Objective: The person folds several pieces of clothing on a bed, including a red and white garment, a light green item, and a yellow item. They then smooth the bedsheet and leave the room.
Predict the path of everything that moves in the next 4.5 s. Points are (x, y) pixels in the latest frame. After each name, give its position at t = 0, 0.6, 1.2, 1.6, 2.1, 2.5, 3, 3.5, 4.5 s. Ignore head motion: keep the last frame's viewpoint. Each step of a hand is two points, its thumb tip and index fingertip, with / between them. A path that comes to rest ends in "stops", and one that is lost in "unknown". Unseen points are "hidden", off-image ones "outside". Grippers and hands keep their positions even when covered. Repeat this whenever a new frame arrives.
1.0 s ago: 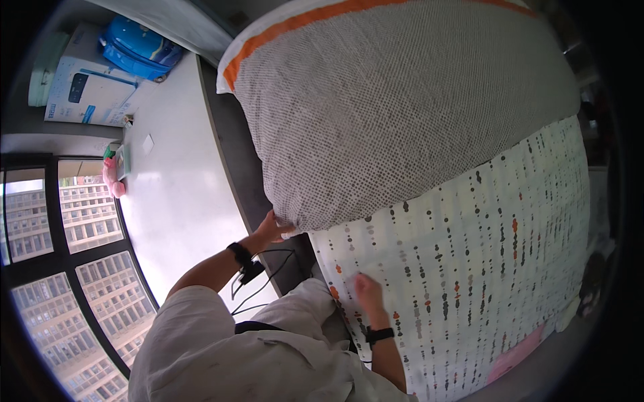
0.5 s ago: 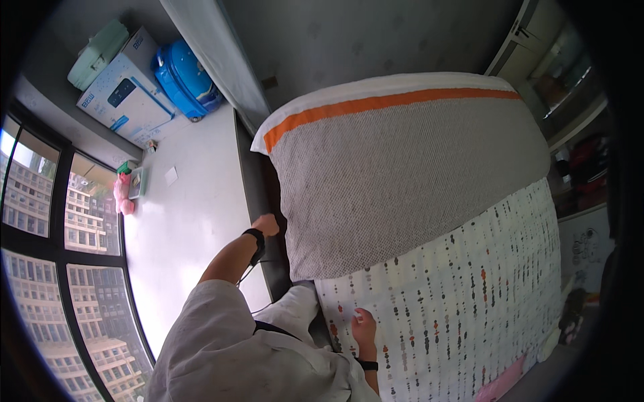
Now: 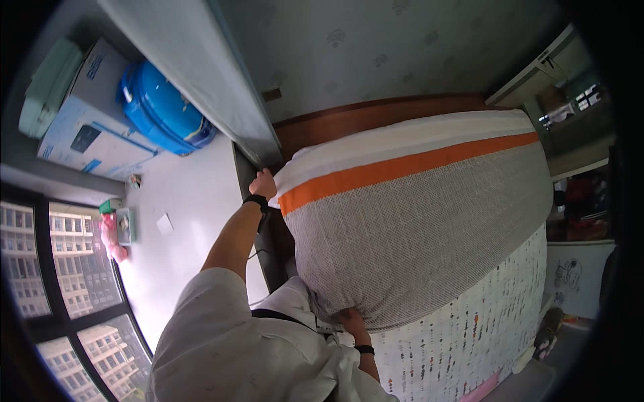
grey blanket with orange and white stripes: (413, 211) (423, 206) (442, 189) stops
left hand: (268, 186)/(264, 177) (257, 167)/(256, 166) (341, 126)/(341, 121) (305, 119)/(306, 115) (353, 87)/(356, 84) (367, 96)/(370, 96) (385, 111)/(390, 112) (450, 104)/(461, 105) (504, 74)/(507, 76)
right hand: (338, 316)/(341, 309) (336, 314)/(338, 315) (329, 299)/(341, 312) (350, 248)/(369, 250) (351, 243)/(367, 249) (311, 221)/(323, 231) (277, 212)/(279, 217) (304, 217)/(306, 233) (498, 122)/(508, 129)

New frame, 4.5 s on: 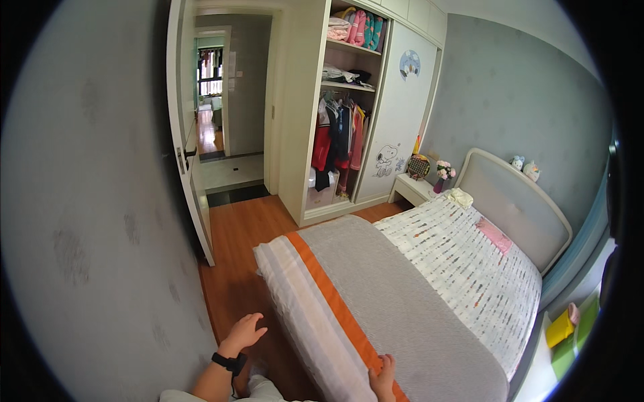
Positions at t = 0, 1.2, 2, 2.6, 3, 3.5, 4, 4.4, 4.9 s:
left hand: (265, 329)/(260, 317) (224, 196)/(224, 192) (243, 152)/(242, 151) (227, 137)/(226, 136) (232, 123)/(231, 123) (254, 102)/(255, 99) (272, 92)/(275, 89) (283, 80)/(288, 79) (249, 99)/(253, 97)
right hand: (369, 369)/(379, 357) (261, 212)/(262, 210) (265, 161)/(265, 161) (248, 140)/(249, 140) (241, 122)/(241, 122) (255, 101)/(256, 97) (264, 94)/(266, 90) (257, 97)/(259, 94) (239, 105)/(240, 102)

